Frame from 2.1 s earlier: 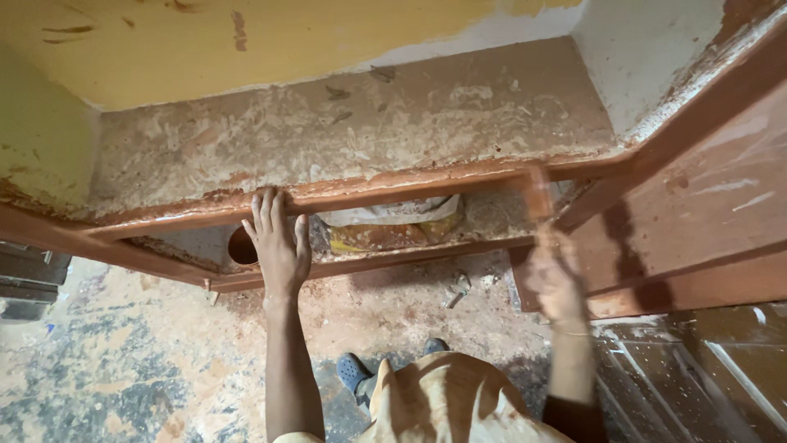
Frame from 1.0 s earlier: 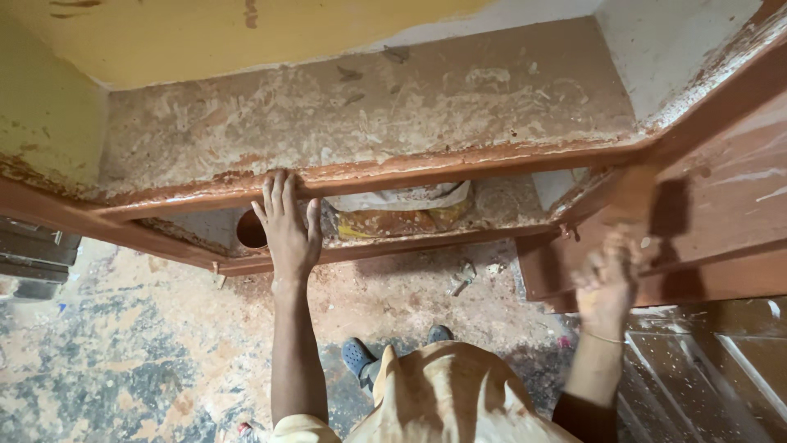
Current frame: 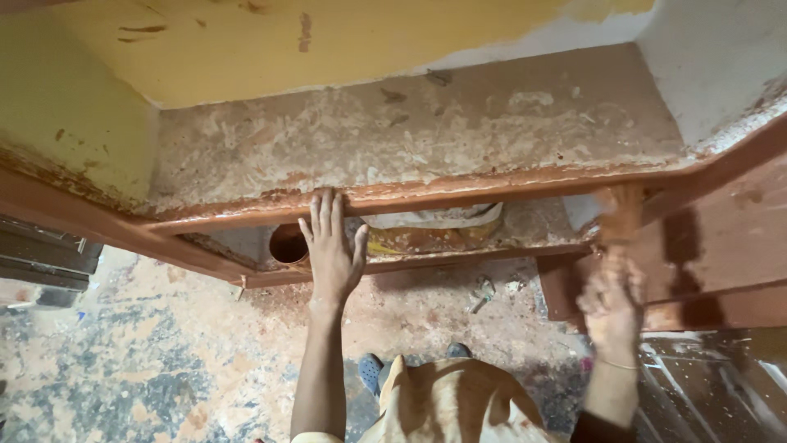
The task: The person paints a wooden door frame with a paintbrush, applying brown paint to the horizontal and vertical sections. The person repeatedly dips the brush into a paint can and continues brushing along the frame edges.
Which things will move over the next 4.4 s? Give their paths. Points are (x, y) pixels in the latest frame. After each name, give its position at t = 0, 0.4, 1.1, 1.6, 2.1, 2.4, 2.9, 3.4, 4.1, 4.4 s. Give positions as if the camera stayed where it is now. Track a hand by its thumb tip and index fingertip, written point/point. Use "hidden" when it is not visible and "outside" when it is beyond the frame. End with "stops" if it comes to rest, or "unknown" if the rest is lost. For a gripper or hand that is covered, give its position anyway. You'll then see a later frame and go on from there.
wooden-handled paintbrush: (619, 231) (490, 228) (459, 254) (247, 270) (444, 262) (320, 251) (391, 245) (296, 263) (401, 254) (277, 264)
left hand: (365, 226)/(338, 194) (366, 236)/(339, 199) (198, 222)/(180, 200) (174, 240)/(164, 220) (182, 243)/(161, 217) stops
right hand: (612, 268)/(610, 258) (476, 261)/(484, 247) (452, 294)/(456, 274) (272, 302)/(272, 282) (434, 291)/(436, 279) (320, 296)/(325, 272) (385, 289)/(392, 264) (298, 302)/(302, 281) (383, 284)/(391, 269) (280, 307)/(287, 280)

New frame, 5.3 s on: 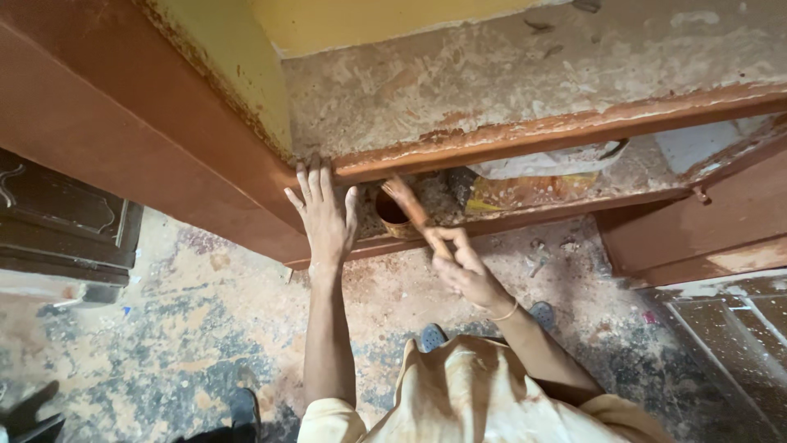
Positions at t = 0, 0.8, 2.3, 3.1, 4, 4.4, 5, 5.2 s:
wooden-handled paintbrush: (418, 218) (499, 193) (537, 200) (524, 189) (562, 184) (470, 202) (598, 188) (509, 192)
right hand: (440, 257)/(438, 232) (484, 236)/(496, 216) (510, 241)/(525, 214) (514, 233)/(522, 206) (546, 226)/(556, 202) (472, 244)/(478, 220) (577, 218)/(580, 205) (495, 232)/(504, 214)

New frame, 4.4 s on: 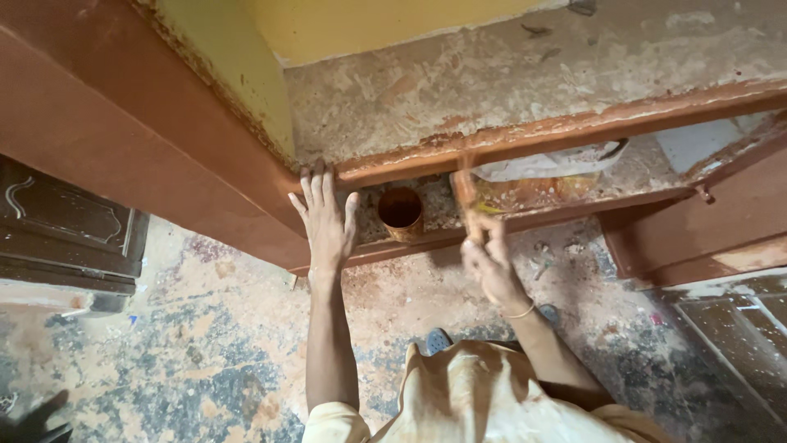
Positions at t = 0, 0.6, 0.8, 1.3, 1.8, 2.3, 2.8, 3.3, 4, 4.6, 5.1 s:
wooden-handled paintbrush: (467, 203) (592, 186) (505, 192) (547, 190) (422, 233) (444, 216) (271, 253) (466, 216) (361, 216) (320, 236) (426, 210)
left hand: (355, 194)/(328, 165) (355, 194)/(327, 166) (356, 194)/(328, 166) (354, 193)/(325, 165) (451, 268)/(447, 251) (444, 255)/(429, 222) (305, 261)/(283, 246) (454, 256)/(451, 225) (383, 242)/(359, 222) (351, 255)/(329, 237) (429, 249)/(418, 220)
right hand: (471, 244)/(476, 221) (573, 217)/(576, 204) (493, 232)/(501, 214) (524, 231)/(535, 206) (450, 283)/(444, 258) (488, 182)/(498, 131) (481, 188)/(498, 136) (497, 180)/(495, 135) (490, 186)/(495, 138) (505, 183)/(493, 138) (503, 185)/(493, 138)

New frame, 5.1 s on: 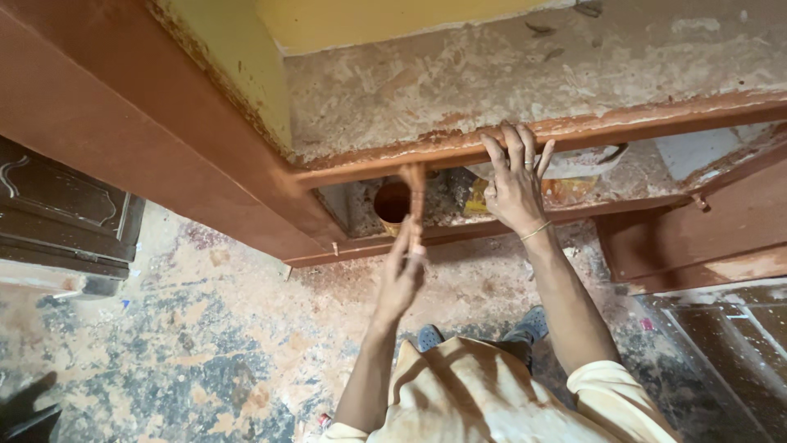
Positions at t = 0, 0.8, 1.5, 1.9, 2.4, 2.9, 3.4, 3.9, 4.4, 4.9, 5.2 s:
wooden-handled paintbrush: (416, 207) (324, 212) (292, 226) (395, 203) (320, 221) (414, 203) (291, 224) (417, 210) (291, 223) (408, 202) (381, 202)
left hand: (418, 246)/(408, 217) (350, 238)/(332, 217) (325, 248)/(307, 230) (404, 240)/(391, 211) (352, 244)/(342, 224) (415, 241)/(405, 212) (326, 246)/(304, 228) (418, 246)/(410, 218) (320, 249)/(302, 230) (416, 241)/(404, 212) (398, 240)/(389, 216)

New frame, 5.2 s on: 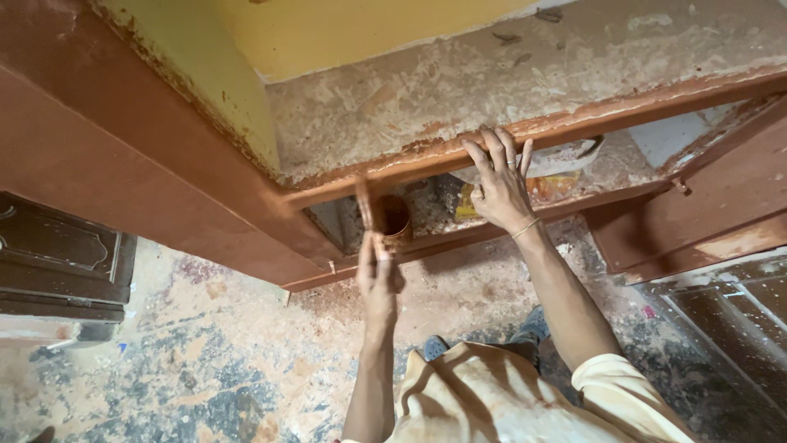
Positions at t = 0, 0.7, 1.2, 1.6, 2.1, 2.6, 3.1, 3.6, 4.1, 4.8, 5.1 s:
wooden-handled paintbrush: (368, 215) (371, 219) (303, 238) (526, 186) (398, 212) (569, 162) (464, 196) (594, 169) (469, 204) (594, 173) (484, 199)
left hand: (387, 251)/(376, 228) (388, 254)/(373, 231) (344, 259)/(323, 243) (520, 231)/(507, 203) (434, 234)/(410, 218) (588, 203)/(562, 177) (496, 219)/(473, 202) (605, 208)/(580, 184) (506, 220)/(483, 207) (593, 215)/(575, 188) (516, 224)/(490, 207)
right hand: (481, 187)/(466, 142) (477, 190)/(466, 143) (559, 164)/(565, 114) (577, 164)/(579, 111) (648, 145)/(662, 89) (653, 151)/(672, 93) stops

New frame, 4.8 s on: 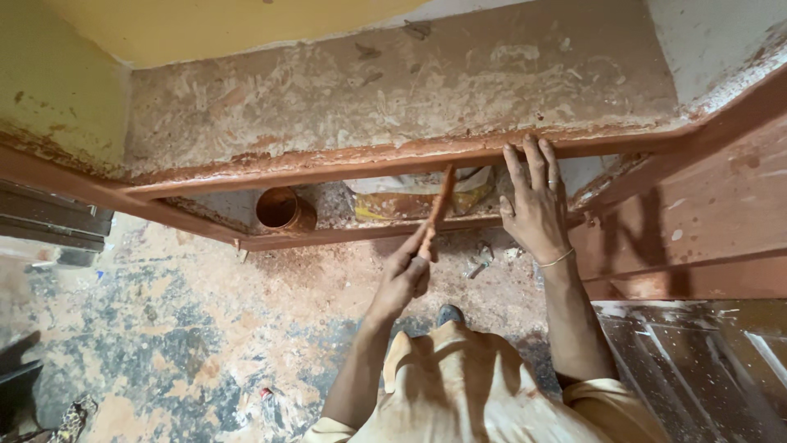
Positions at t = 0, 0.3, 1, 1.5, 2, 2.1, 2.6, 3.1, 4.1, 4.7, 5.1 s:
wooden-handled paintbrush: (438, 210) (322, 218) (447, 215) (577, 229) (412, 218) (413, 215) (624, 206) (528, 206) (607, 210) (473, 217) (458, 206)
left hand: (423, 253)/(421, 221) (347, 248)/(332, 226) (441, 261)/(437, 227) (393, 200)/(378, 160) (368, 183)/(346, 146) (367, 182)/(346, 146) (377, 185)/(350, 147) stops
right hand: (504, 200)/(509, 146) (504, 199)/(510, 146) (447, 258)/(455, 232) (576, 254)/(574, 247) (429, 236)/(425, 224) (429, 233)/(424, 220) (611, 226)/(622, 221) (529, 231)/(532, 227) (590, 234)/(593, 228) (485, 240)/(479, 226) (456, 221)/(454, 221)

